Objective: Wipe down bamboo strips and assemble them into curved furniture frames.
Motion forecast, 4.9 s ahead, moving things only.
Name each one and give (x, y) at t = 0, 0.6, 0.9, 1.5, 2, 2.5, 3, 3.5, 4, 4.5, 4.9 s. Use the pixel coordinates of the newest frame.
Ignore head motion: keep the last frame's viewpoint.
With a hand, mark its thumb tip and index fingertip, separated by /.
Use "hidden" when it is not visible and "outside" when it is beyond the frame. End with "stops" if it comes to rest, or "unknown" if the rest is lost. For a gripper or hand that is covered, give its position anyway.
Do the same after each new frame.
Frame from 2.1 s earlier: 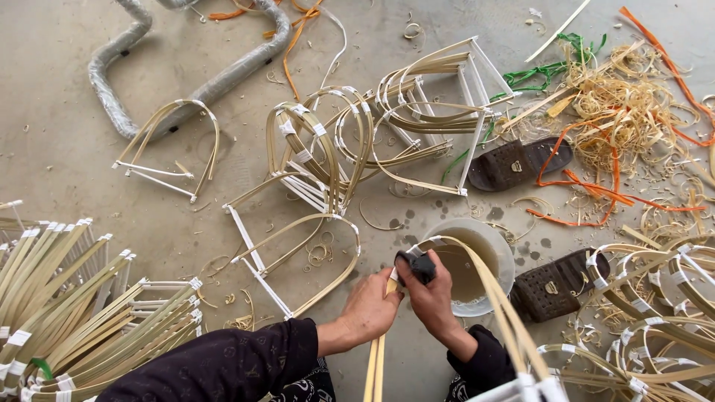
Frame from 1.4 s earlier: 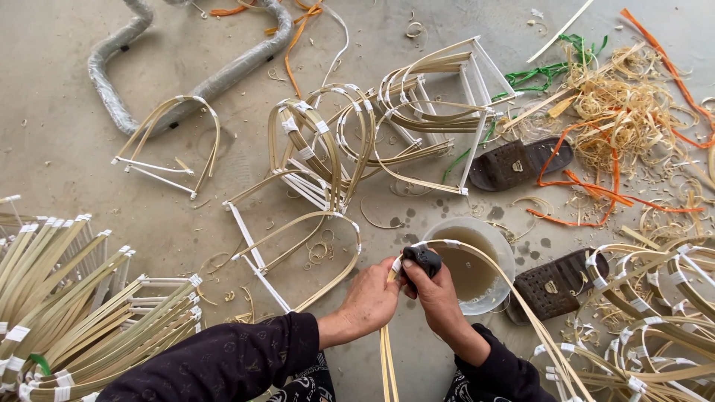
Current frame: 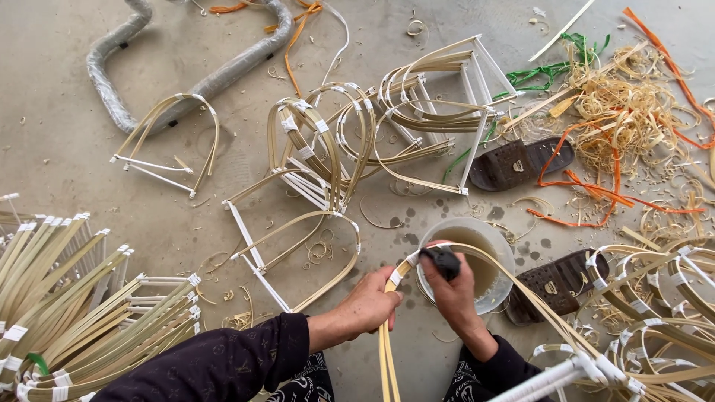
dark scrubbing pad: (444, 262) (444, 264) (446, 265) (452, 259) (451, 257) (472, 261) (487, 257) (436, 262) (438, 254) (451, 250) (455, 257)
arched bamboo frame with white crossbars: (486, 329) (506, 307) (500, 308) (479, 294) (471, 289) (480, 299) (484, 306) (511, 321) (503, 295) (508, 304) (504, 278)
left hand: (399, 292)/(402, 286) (412, 290)/(414, 285) (404, 295)/(410, 281) (392, 285)/(397, 279) (386, 286)/(391, 278) (392, 289)/(400, 279) (395, 288)/(403, 278) (418, 290)/(421, 269) (414, 285)/(413, 268) (415, 283)/(421, 271) (418, 294)/(418, 274)
right hand: (429, 259)/(431, 245) (429, 258)/(430, 258) (426, 257)/(424, 264) (434, 258)/(436, 254) (454, 269)/(450, 247) (473, 245)/(462, 253) (483, 245)/(476, 259) (421, 265)/(424, 247) (424, 253)/(433, 239) (434, 250)/(445, 238) (438, 256)/(447, 245)

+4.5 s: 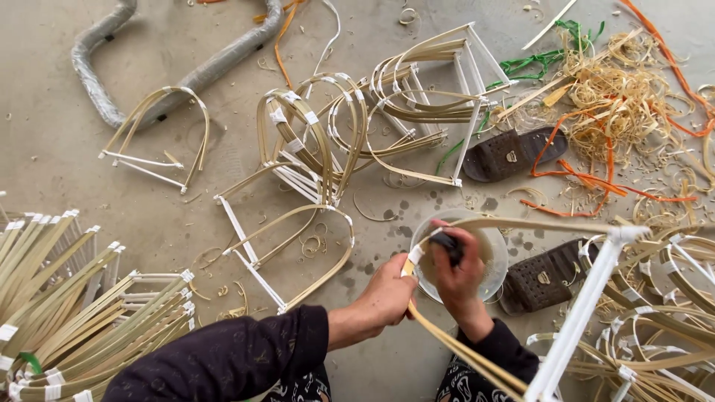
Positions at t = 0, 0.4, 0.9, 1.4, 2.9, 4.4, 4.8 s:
dark scrubbing pad: (448, 245) (452, 252) (458, 243) (465, 245) (410, 267) (466, 260) (446, 250)
arched bamboo frame with white crossbars: (505, 299) (500, 274) (529, 274) (515, 271) (478, 245) (607, 366) (607, 366)
arched bamboo frame with white crossbars: (290, 255) (290, 255) (290, 255) (290, 255) (290, 255) (367, 269) (421, 284)
left hand: (411, 278)/(418, 266) (414, 289)/(415, 269) (417, 281)/(422, 281) (408, 300)/(412, 304) (390, 297)/(396, 297) (322, 241)/(336, 219) (369, 298)/(379, 300)
right hand: (432, 245)/(442, 233) (435, 251)/(444, 240) (449, 240)/(454, 230) (448, 246)/(448, 242) (402, 267)/(401, 259) (454, 256)/(457, 233) (427, 250)/(435, 233)

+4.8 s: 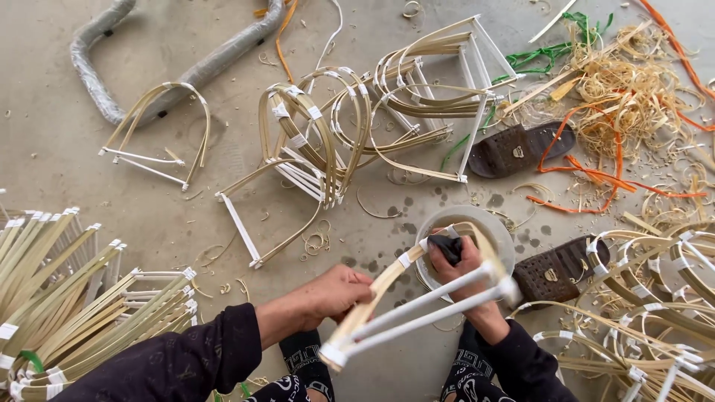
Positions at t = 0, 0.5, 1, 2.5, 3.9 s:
dark scrubbing pad: (447, 247) (409, 262) (425, 249) (407, 269) (436, 254)
arched bamboo frame with white crossbars: (422, 281) (449, 259) (441, 243) (429, 279) (457, 327)
left hand: (371, 297)/(381, 298) (389, 287)/(399, 274) (377, 304)/(390, 288) (392, 297)/(400, 304) (387, 284)/(394, 309)
right hand: (428, 247)/(435, 230) (395, 265)/(399, 265) (406, 256)/(415, 245) (403, 265)/(399, 257) (437, 239)/(419, 235)

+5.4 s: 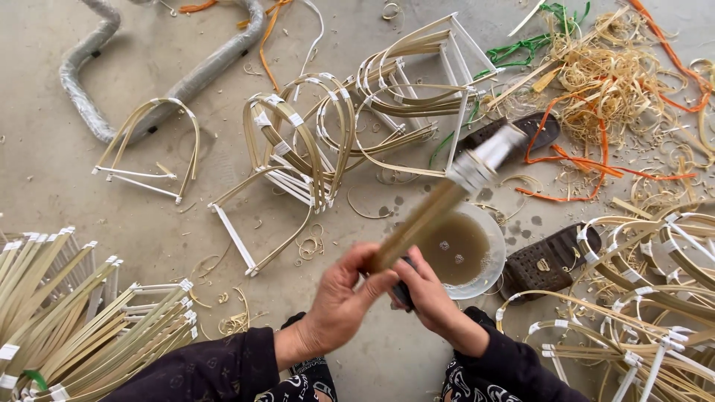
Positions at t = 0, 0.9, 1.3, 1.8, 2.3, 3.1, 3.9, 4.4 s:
dark scrubbing pad: (403, 284) (424, 233) (436, 236) (438, 211) (507, 203) (413, 243) (416, 255) (426, 250)
arched bamboo frame with white crossbars: (438, 207) (452, 225) (441, 218) (428, 233) (441, 235) (439, 242) (416, 310) (521, 228)
left hand: (393, 281)/(403, 260) (410, 292)/(416, 257) (402, 280)/(404, 244) (401, 295)/(406, 261) (367, 252)/(390, 241) (379, 277)/(396, 258) (381, 286)/(397, 274) (424, 232)/(425, 224)
right hand: (395, 261)/(387, 244) (409, 233)/(417, 225) (424, 229)/(423, 222) (436, 210)/(430, 210) (488, 187)/(494, 185) (400, 241)/(412, 247) (405, 250)/(412, 240) (382, 289)/(382, 284)

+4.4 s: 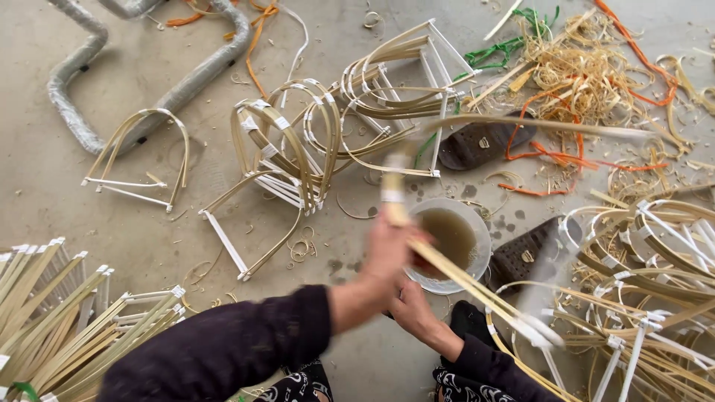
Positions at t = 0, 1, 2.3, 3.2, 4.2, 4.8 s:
dark scrubbing pad: (415, 247) (430, 240) (464, 259) (424, 234) (392, 248) (422, 239)
arched bamboo frame with white crossbars: (269, 157) (215, 162) (322, 207) (449, 211) (438, 209) (419, 223)
left hand: (411, 227)/(411, 220) (254, 173)/(260, 165) (296, 268)/(295, 232) (403, 247)/(417, 235) (388, 283)/(388, 286) (376, 305)/(384, 304)
right hand: (374, 287)/(374, 282) (431, 250)/(426, 228) (471, 222)/(467, 244) (406, 239)/(409, 217) (391, 242)/(388, 230) (412, 231)/(404, 221)

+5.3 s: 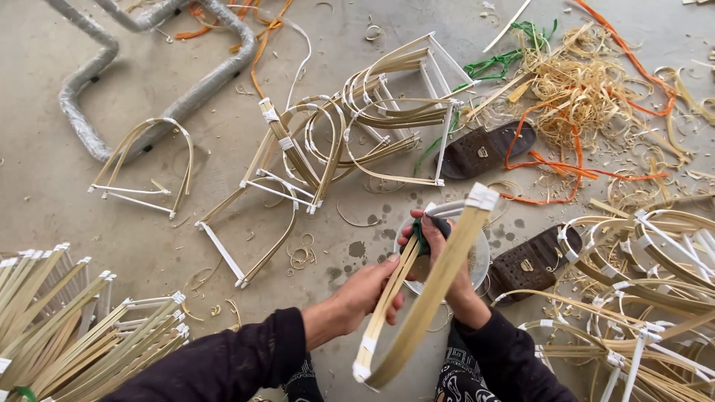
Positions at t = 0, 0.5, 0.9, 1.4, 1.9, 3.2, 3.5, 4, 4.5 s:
dark scrubbing pad: (428, 232) (445, 264) (427, 264) (427, 256) (426, 249) hidden (432, 242) (446, 240) (439, 249)
arched bamboo frame with white crossbars: (422, 279) (373, 188) (482, 245) (431, 242) (445, 249) (448, 226) (452, 217) (458, 237) (457, 233)
left hand: (395, 261)/(412, 280) (296, 235)/(330, 256) (383, 305)/(400, 304) (386, 299)/(398, 304) (370, 310)/(387, 313) (391, 297)/(399, 316) (398, 299)/(402, 319) (380, 313)/(387, 324) (371, 305)/(381, 319)
right hand: (426, 217)/(414, 214) (447, 247)/(431, 240) (411, 268)/(411, 254) (408, 258)/(403, 250) (413, 242)/(418, 234) (441, 214)/(443, 222) (418, 233)/(423, 228) (431, 232)/(436, 223) (428, 271)/(426, 238)

